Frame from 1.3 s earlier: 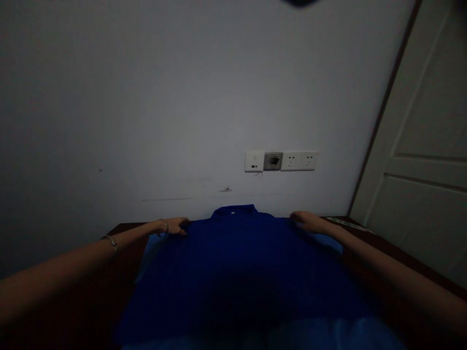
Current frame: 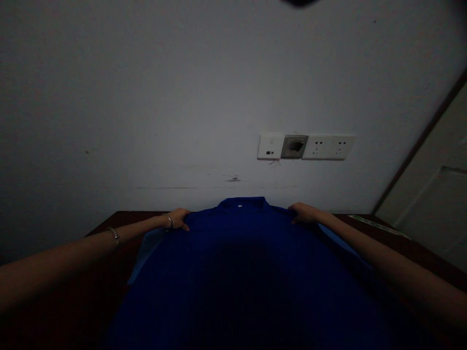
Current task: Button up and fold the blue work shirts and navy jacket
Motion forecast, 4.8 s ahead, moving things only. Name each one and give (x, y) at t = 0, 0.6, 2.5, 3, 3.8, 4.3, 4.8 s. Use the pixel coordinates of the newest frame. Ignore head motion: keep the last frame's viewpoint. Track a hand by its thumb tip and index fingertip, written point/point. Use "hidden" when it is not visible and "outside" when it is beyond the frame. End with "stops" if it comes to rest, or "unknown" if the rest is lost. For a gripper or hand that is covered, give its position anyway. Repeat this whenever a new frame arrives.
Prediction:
dark blue collared shirt: (242, 267) (250, 262) outside outside (443, 314) stops
blue work shirt with neon stripe: (147, 249) (147, 249) (147, 249) (147, 249) (147, 249) (257, 305) (259, 303)
left hand: (188, 231)/(193, 220) (180, 213)/(183, 207) (387, 204)/(388, 204) (381, 220)/(380, 215) (282, 204)/(288, 197) (229, 219)/(236, 216) (241, 224)/(244, 225)
right hand: (295, 223)/(289, 217) (319, 208)/(311, 207) unknown

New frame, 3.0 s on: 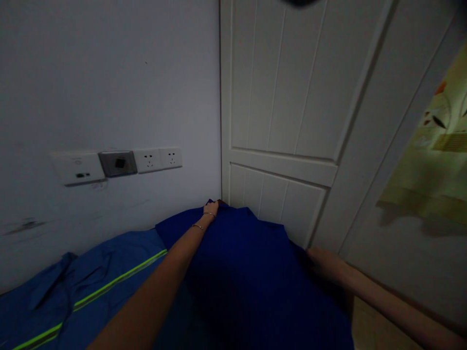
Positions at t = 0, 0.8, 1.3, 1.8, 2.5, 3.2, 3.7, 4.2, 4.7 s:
dark blue collared shirt: (252, 282) (220, 257) stops
blue work shirt with neon stripe: (120, 306) (120, 306) outside outside outside outside outside outside outside
left hand: (216, 208)/(218, 204) (123, 234)/(133, 223) (6, 309)/(34, 291) (45, 298)/(59, 293) (58, 310)/(57, 322) (61, 336)/(65, 329) (56, 333)/(59, 327) (56, 319)/(58, 314) (74, 307)/(78, 305)

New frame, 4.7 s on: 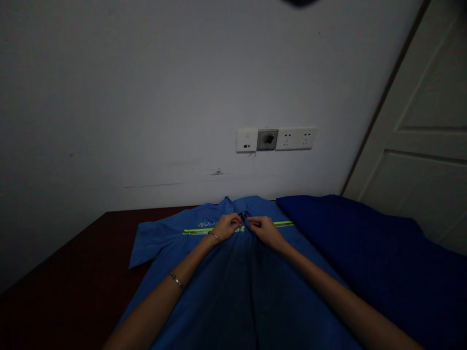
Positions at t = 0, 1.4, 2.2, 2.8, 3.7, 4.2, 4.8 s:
left hand: (241, 225)/(242, 225) (241, 226)/(243, 226) (240, 225)/(242, 225) (239, 225)/(241, 225) (238, 226)/(240, 225) (243, 226)/(236, 233) (241, 226)/(237, 232)

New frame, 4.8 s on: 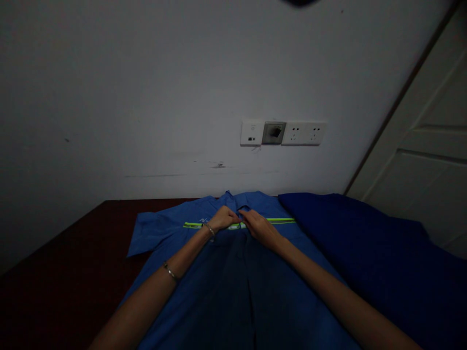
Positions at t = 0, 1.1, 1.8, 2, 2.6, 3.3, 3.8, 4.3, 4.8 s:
left hand: (242, 220)/(237, 227) (242, 217)/(244, 209) (243, 223)/(241, 222) stops
right hand: (247, 221)/(238, 213) (246, 219)/(242, 209) (246, 217)/(244, 210) (251, 211)/(250, 210) (247, 219)/(245, 221) (247, 221)/(247, 222) (246, 217)/(246, 218) (248, 218)/(241, 217) (248, 219)/(241, 216)

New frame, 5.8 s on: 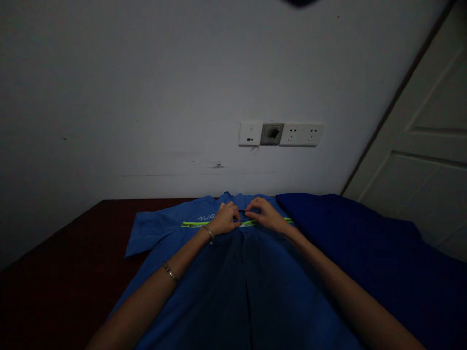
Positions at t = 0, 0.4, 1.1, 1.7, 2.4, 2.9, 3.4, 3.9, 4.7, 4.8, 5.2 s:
blue work shirt with neon stripe: (245, 272) (245, 273) (245, 273) (244, 275) (245, 282) (246, 282) (244, 273) stops

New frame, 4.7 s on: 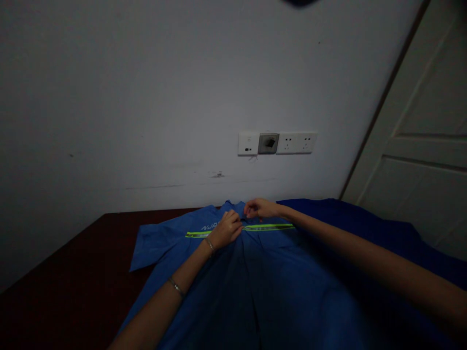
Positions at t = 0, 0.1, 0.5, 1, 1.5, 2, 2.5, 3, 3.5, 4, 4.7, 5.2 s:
blue work shirt with neon stripe: (249, 280) (249, 280) (250, 280) (249, 279) (250, 281) (250, 283) (251, 285) (250, 286) (251, 286) (253, 297) (250, 299) (248, 294)
left hand: (243, 228)/(242, 229) (243, 228)/(242, 229) (243, 228)/(244, 228) (243, 228)/(243, 229) (244, 228)/(243, 229) (244, 229)/(243, 228) (246, 229)/(242, 226) (246, 227)/(243, 227) (246, 231)/(242, 226) (226, 197)/(227, 203) (184, 242)/(186, 252) (200, 256)/(202, 258)
right hand: (248, 219)/(245, 217) (248, 216)/(245, 214) (249, 221)/(241, 221) (250, 223)/(241, 220) (248, 224)/(242, 221) (248, 225)/(242, 223) (245, 223)/(240, 218) (247, 222)/(240, 219) (243, 221)/(243, 214) (250, 227)/(247, 225) (213, 254)/(207, 253) (215, 237)/(207, 234)

